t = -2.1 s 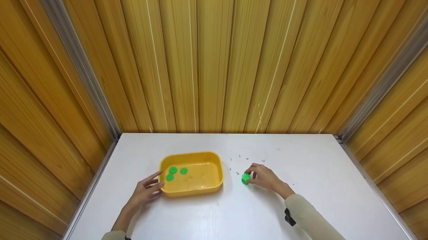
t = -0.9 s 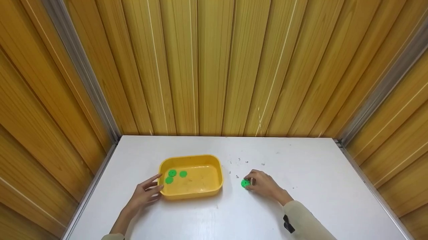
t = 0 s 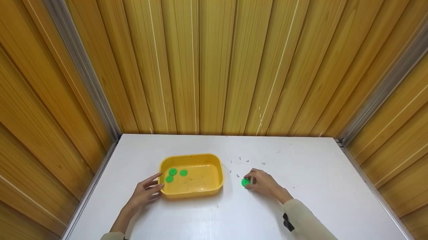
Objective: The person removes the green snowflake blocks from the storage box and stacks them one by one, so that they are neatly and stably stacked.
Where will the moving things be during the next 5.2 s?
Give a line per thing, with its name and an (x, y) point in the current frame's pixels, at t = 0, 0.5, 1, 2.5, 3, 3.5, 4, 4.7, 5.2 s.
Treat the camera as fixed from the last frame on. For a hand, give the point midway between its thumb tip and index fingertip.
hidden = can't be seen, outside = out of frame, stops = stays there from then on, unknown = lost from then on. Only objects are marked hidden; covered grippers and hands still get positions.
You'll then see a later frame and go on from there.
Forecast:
right hand: (248, 185) (249, 185) (249, 184) (250, 184) (249, 185) (248, 184) (249, 185) (249, 179) (234, 166)

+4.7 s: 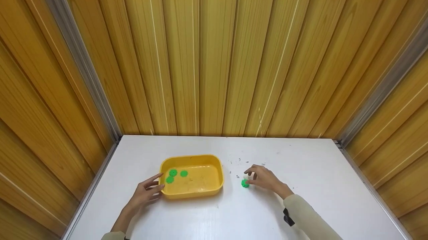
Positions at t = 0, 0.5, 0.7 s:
right hand: (249, 180) (234, 166) (225, 161)

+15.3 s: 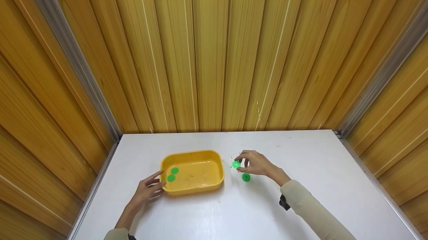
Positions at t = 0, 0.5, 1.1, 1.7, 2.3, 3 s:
green snowflake block: (236, 164) (244, 170) (246, 174) stops
right hand: (240, 169) (247, 173) (250, 176) stops

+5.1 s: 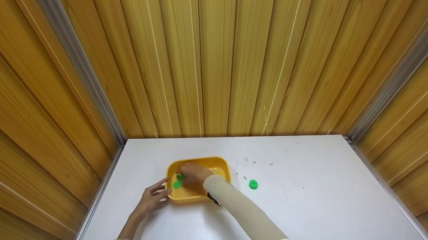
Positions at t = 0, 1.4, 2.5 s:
green snowflake block: (180, 177) (182, 182) (193, 179)
right hand: (185, 180) (186, 184) (198, 180)

